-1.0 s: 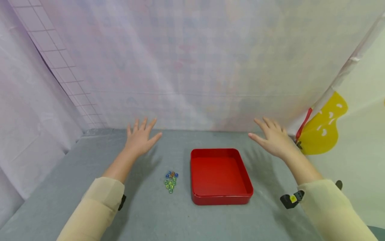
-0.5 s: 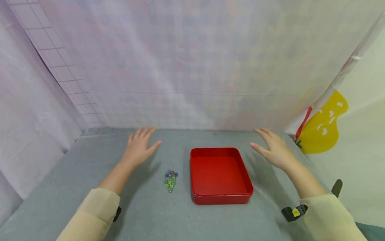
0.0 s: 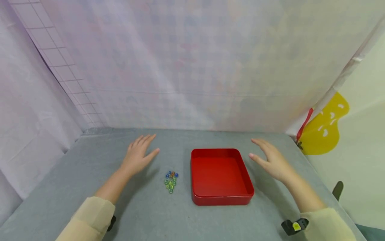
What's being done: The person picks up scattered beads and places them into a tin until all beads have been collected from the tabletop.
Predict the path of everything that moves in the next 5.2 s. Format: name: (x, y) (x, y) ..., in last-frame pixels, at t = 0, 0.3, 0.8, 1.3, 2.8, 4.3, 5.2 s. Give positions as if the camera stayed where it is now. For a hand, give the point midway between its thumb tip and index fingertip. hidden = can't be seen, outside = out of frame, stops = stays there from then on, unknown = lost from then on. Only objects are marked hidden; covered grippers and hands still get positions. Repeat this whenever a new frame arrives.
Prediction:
left hand: (164, 141) (163, 145) (163, 149) (166, 154) (172, 169) (175, 176) (175, 175)
right hand: (254, 147) (254, 151) (253, 157) (253, 163) (251, 172) stops

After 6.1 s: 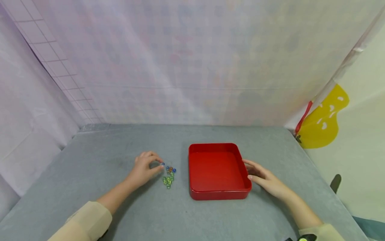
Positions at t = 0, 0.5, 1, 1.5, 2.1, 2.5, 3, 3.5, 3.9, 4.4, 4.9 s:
blue glass bead: (163, 164) (168, 161) (176, 158) (185, 157) (196, 157) (199, 160) (201, 163) (201, 164) (233, 179) stops
left hand: (170, 164) (175, 161) (183, 159) (191, 157) (202, 159) (206, 161) (207, 164) (207, 164) (207, 164) (203, 161) (198, 162)

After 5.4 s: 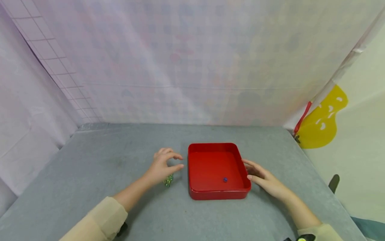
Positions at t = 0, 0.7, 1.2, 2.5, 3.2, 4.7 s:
green glass bead: hidden (163, 178) (163, 178) (163, 177) (163, 174) (175, 165)
left hand: (189, 162) (179, 165) (173, 170) (172, 177) (173, 175) (183, 166)

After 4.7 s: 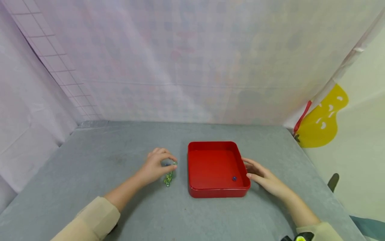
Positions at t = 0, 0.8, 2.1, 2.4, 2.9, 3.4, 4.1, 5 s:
green glass bead: (175, 163) (191, 160) (206, 159) (208, 159) (209, 160) (214, 177) stops
left hand: (183, 164) (198, 161) (212, 159) (215, 159) (215, 160) (214, 159) (211, 158) (202, 161)

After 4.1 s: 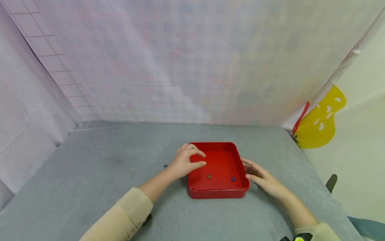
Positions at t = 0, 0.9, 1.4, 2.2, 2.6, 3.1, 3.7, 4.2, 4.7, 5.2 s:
left hand: (210, 159) (201, 161) (195, 164) (183, 167) (178, 169) (172, 172) (170, 177) (172, 181) stops

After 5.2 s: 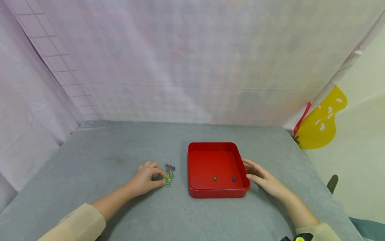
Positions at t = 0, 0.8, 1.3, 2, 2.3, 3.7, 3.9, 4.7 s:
green glass bead: (165, 179) (166, 174) (169, 170) (180, 165) (186, 163) (201, 161) (203, 161) (205, 162)
left hand: (172, 179) (174, 175) (177, 171) (187, 165) (193, 164) (208, 161) (209, 161) (211, 163)

